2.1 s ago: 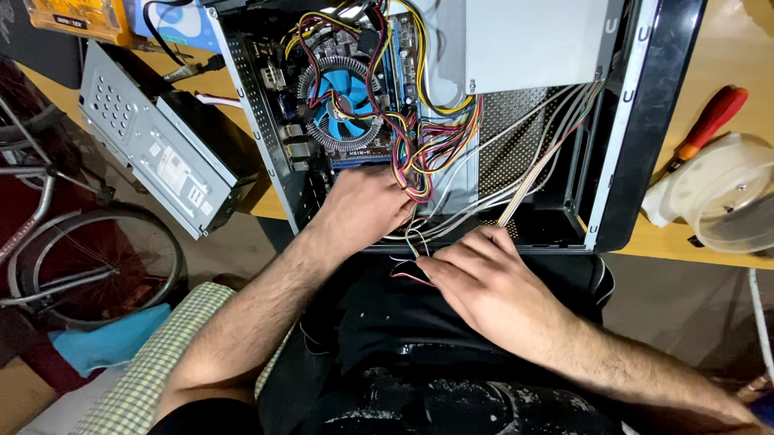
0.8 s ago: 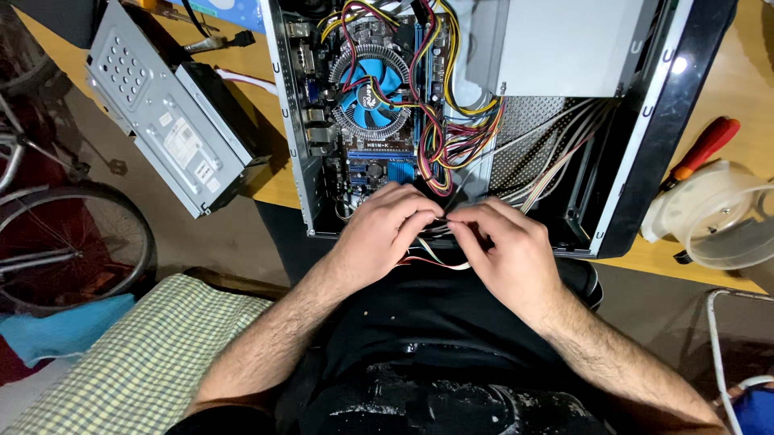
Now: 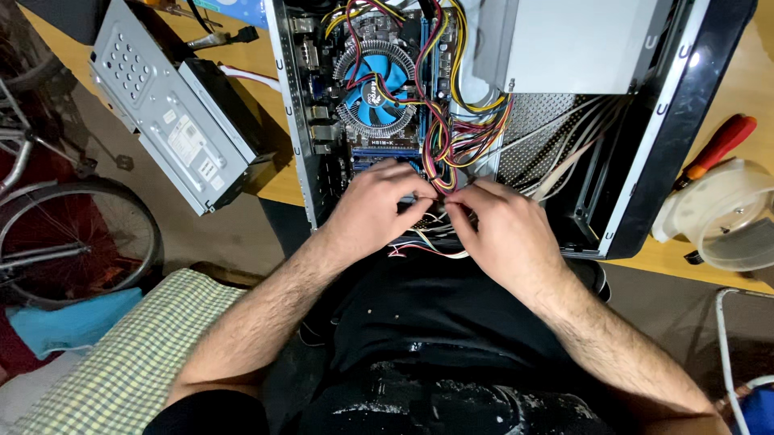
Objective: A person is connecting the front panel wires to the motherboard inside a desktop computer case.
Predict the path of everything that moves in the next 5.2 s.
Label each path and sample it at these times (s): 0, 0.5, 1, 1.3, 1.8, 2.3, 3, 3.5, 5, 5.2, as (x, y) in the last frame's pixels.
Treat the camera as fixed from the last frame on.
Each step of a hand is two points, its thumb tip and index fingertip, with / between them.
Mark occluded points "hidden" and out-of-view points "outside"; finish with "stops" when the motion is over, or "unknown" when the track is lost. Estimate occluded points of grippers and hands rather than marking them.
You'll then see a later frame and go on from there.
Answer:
thin multicolored front panel wire bundle: (428, 232) (430, 242) (432, 243) (431, 243) (432, 243) (433, 243) (432, 243) (431, 244) (430, 242) (433, 249)
left hand: (430, 199)/(435, 195) (429, 192)/(429, 195) (428, 188)/(424, 192) (428, 184)/(423, 188) (429, 187)/(423, 193) (429, 188)/(420, 194) (425, 192)/(417, 194) (430, 191)/(418, 190) (408, 237)/(423, 226) (417, 252)/(427, 236)
right hand: (452, 206)/(454, 205) (460, 252)/(468, 235) (464, 252)/(473, 235) (464, 251)/(473, 236) (464, 251)/(473, 236) (463, 251)/(471, 236) (464, 251)/(472, 235) (463, 252)/(471, 235) (454, 255)/(468, 237) (451, 272)/(468, 241)

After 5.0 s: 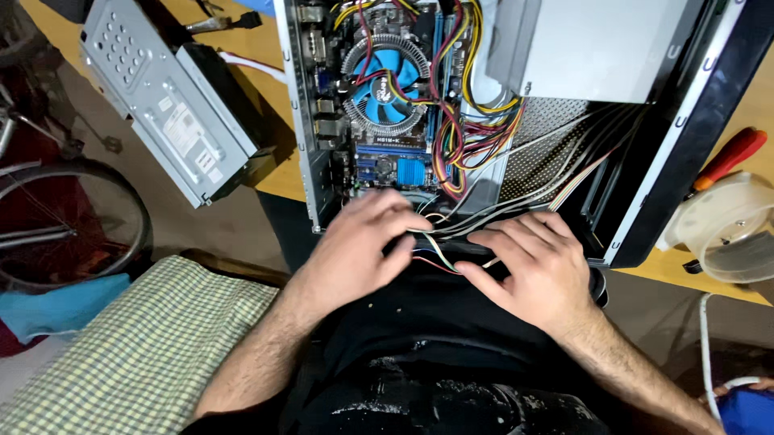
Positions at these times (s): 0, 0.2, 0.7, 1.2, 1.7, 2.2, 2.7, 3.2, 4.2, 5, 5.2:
thin multicolored front panel wire bundle: (434, 244) (437, 251) (438, 243) (438, 237) (447, 238) (446, 241) (424, 243) (422, 247) (415, 232) stops
left hand: (412, 238)/(428, 228) (420, 253)/(431, 238) (418, 247)/(418, 243) (442, 218)/(441, 204) (444, 219)/(443, 220) (441, 224)/(438, 227) (397, 216)/(401, 214) (386, 211)/(390, 197) (375, 188)/(371, 192) (372, 177)/(364, 187) (369, 177)/(363, 187)
right hand: (458, 259)/(473, 241) (455, 276)/(474, 245) (472, 219)/(461, 212) (460, 213)/(457, 219) (467, 214)/(461, 210) (466, 231)/(462, 226) (454, 270)/(458, 256) (459, 256)/(458, 260) (453, 248)/(457, 246) (450, 246)/(454, 248) (450, 253)/(452, 251)

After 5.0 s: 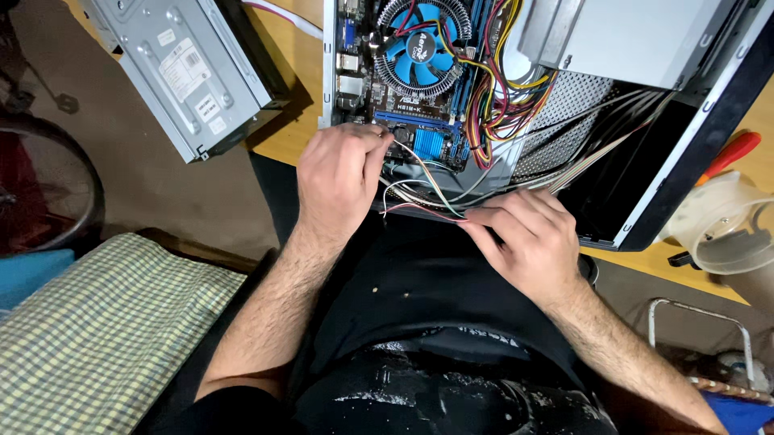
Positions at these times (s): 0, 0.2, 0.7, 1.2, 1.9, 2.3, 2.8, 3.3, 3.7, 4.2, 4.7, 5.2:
thin multicolored front panel wire bundle: (431, 193) (430, 196) (434, 199) (434, 203) (433, 206) (428, 198) (419, 196) (420, 195) (413, 200) (411, 203) (426, 212) (461, 207)
left hand: (390, 135)/(381, 144) (387, 134)/(380, 144) (400, 186)/(386, 177) (388, 214)/(388, 217) (374, 257)/(366, 240) (348, 245)/(371, 224) (356, 235)/(353, 225) (368, 233)/(363, 220) (360, 238)/(358, 224) (367, 243)/(362, 226) (414, 280)/(416, 277) (461, 192)/(454, 191)
right hand: (464, 213)/(467, 215) (463, 220)/(464, 219) (467, 224)/(473, 224) (467, 226)/(478, 230) (473, 217)/(473, 217) (472, 212)/(473, 214) (471, 218)/(473, 217) (468, 215)/(469, 218) (467, 215)/(480, 221) (469, 214)/(472, 219) (467, 218)/(465, 218) (474, 226)/(467, 224)

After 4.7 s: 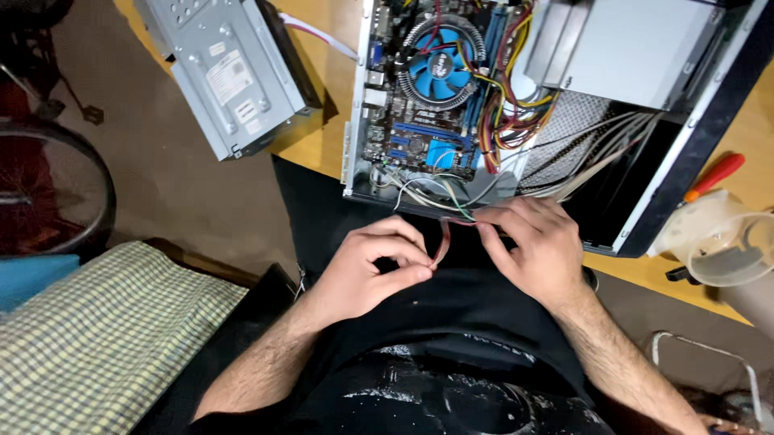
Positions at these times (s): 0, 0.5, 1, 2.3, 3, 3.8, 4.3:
thin multicolored front panel wire bundle: (444, 210) (476, 206) (478, 201) (457, 196) stops
left hand: (431, 271)/(434, 268) (477, 191)/(471, 189) (464, 190)/(461, 190) (427, 190)/(448, 169) (447, 199)/(448, 190) (447, 197)/(456, 154) (449, 183)/(457, 177)
right hand: (481, 219)/(479, 220) (487, 225)/(481, 223) (499, 214)/(497, 209) (481, 208)/(481, 199) (459, 243)/(459, 199) (485, 234)/(494, 209) (483, 231)/(496, 208)

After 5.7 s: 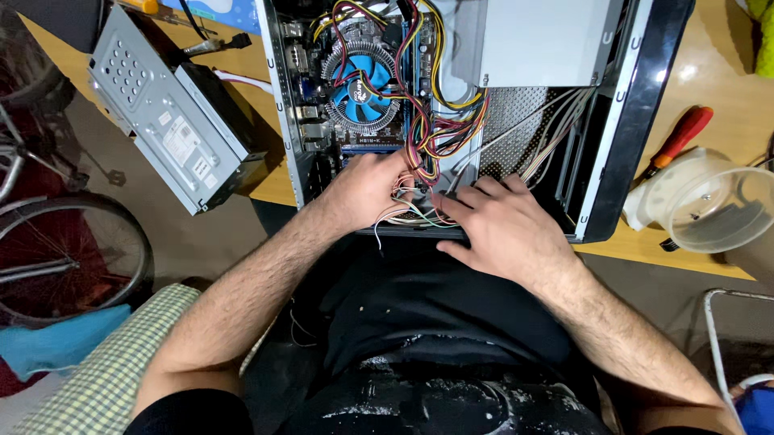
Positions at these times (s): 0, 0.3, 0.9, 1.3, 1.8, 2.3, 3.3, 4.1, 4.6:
left hand: (409, 198)/(413, 175) (409, 192)/(414, 168) (416, 195)/(414, 170) (417, 194)/(414, 170) (415, 191)/(416, 166) (415, 193)/(417, 164) (413, 191)/(421, 159) (417, 185)/(413, 162) (424, 192)/(406, 171)

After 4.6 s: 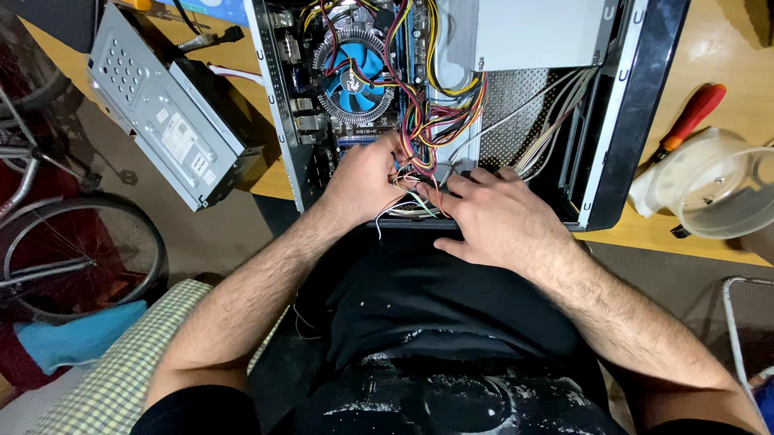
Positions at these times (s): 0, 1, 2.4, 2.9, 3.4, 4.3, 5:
left hand: (423, 184)/(405, 163) (428, 179)/(410, 160) (373, 176)/(380, 157) (374, 159)/(387, 147) (384, 167)/(388, 156) (406, 191)/(408, 188) (380, 200)/(373, 175)
right hand: (434, 245)/(427, 193) (435, 244)/(420, 184) (454, 236)/(457, 205) (452, 235)/(456, 205) (450, 234)/(457, 201) stops

